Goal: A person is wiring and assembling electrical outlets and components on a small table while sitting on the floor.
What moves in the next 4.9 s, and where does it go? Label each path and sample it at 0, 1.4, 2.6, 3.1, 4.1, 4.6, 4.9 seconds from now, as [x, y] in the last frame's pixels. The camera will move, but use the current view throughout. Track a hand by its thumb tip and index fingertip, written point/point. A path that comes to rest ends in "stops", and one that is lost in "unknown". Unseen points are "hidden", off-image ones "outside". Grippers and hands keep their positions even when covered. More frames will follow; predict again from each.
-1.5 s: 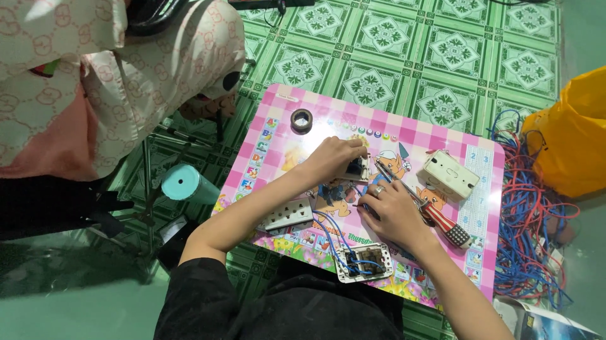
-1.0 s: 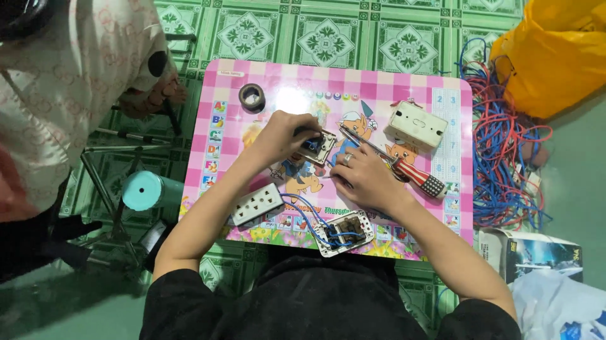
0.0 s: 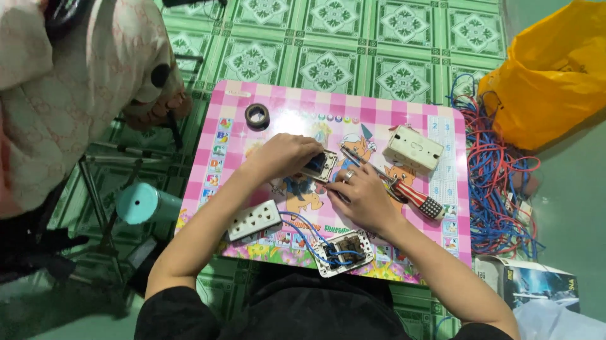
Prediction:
beige socket module with black and blue terminals: [317, 164] [315, 164] [301, 134] [299, 130] [324, 169] [304, 139] [301, 139]
white three-socket outlet box: [254, 220] [335, 145] [277, 203] stops
white socket plate with blue wires: [343, 252] [361, 244] [350, 268] stops
small green screwdriver: hidden hidden hidden hidden [370, 181] [337, 198] [341, 197]
left hand: [313, 151]/[318, 152] [310, 175]/[309, 151] [310, 148]/[306, 119] [309, 149]/[300, 115] [320, 182]/[329, 165] [311, 156]/[309, 127] [311, 158]/[304, 127]
right hand: [328, 191]/[330, 188] [343, 171]/[350, 143] [297, 208]/[299, 200] [327, 200]/[330, 198] [358, 173]/[355, 178] [336, 193]/[333, 195] [336, 185]/[339, 184]

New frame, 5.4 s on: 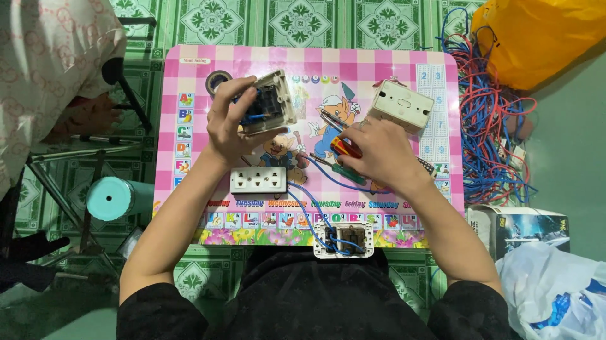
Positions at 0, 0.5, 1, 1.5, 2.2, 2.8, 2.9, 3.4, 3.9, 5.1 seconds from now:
beige socket module with black and blue terminals: [264, 104] [264, 109] [274, 119] [300, 134] [306, 138] [312, 136] [310, 137] [307, 136] [314, 140] [311, 139]
thin metal screwdriver shaft: [333, 120] [340, 125] [362, 111] [396, 124] [384, 130] [390, 130] [387, 132] [388, 127] [391, 134] [364, 133]
left hand: [286, 122]/[257, 86] [279, 118]/[260, 97] [287, 132]/[276, 116] [304, 150]/[307, 127] [304, 151]/[312, 129] [312, 152]/[318, 130] [310, 155]/[317, 129] [305, 140]/[315, 132] [309, 147]/[319, 129] [310, 152]/[320, 128]
right hand: [341, 154]/[345, 139] [346, 138]/[353, 136] [366, 119]/[361, 113] [395, 123]/[391, 120] [376, 131]/[383, 128] [375, 132]/[386, 129] [376, 135]/[387, 132] [385, 133]/[386, 126] [389, 141]/[386, 132] [365, 124]/[362, 128]

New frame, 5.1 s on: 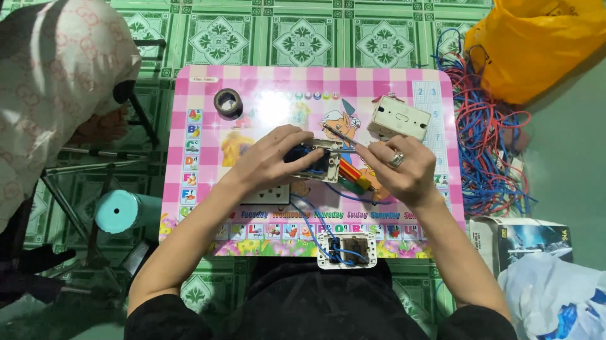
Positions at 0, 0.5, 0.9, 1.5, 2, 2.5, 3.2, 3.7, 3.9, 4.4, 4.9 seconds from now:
beige socket module with black and blue terminals: [313, 160] [312, 165] [317, 157] [299, 122] [295, 129] [293, 135] [287, 142] [287, 142] [287, 142] [287, 142] [298, 137]
thin metal screwdriver shaft: [365, 153] [359, 162] [350, 163] [344, 152] [345, 147] [338, 143] [336, 154] stops
small pink cartoon table: [312, 159] [312, 159] [312, 159] [312, 159] [312, 159] [312, 159] [312, 159] [317, 173] [315, 169] stops
left hand: [312, 172]/[321, 150] [312, 174]/[322, 154] [320, 167]/[327, 147] [304, 139]/[300, 102] [292, 148]/[297, 111] [304, 156]/[300, 118] [150, 155]/[150, 138] [186, 166]/[174, 147] [186, 164]/[173, 147] [280, 146]/[285, 130] [302, 139]/[306, 132]
right hand: [364, 146]/[361, 149] [364, 151]/[369, 156] [366, 148]/[362, 146] [355, 154]/[355, 150] [354, 157]/[354, 155] [355, 155]/[355, 153] [490, 157]/[463, 160] [457, 166]/[454, 154] [457, 164]/[455, 152] [436, 141]/[434, 132] [342, 153]/[342, 149]

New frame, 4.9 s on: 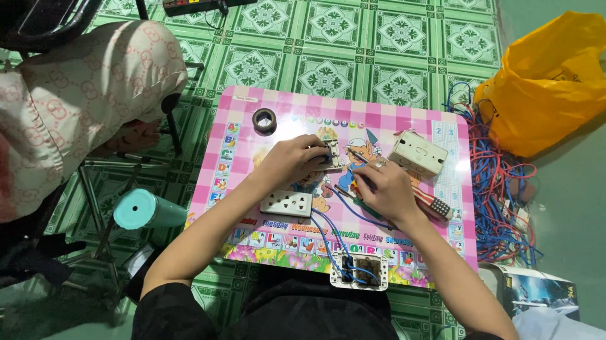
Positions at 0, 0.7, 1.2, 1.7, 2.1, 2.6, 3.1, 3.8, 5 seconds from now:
left hand: [321, 159]/[325, 153] [326, 155]/[325, 153] [320, 164]/[320, 161] [325, 165]/[323, 161] [320, 163]/[317, 159] [318, 166]/[320, 164] [322, 166]/[327, 162] [321, 164]/[323, 162] [317, 166]/[319, 159]
right hand: [356, 176]/[356, 172] [350, 185]/[352, 179] [357, 177]/[351, 172] [333, 192]/[327, 172] stops

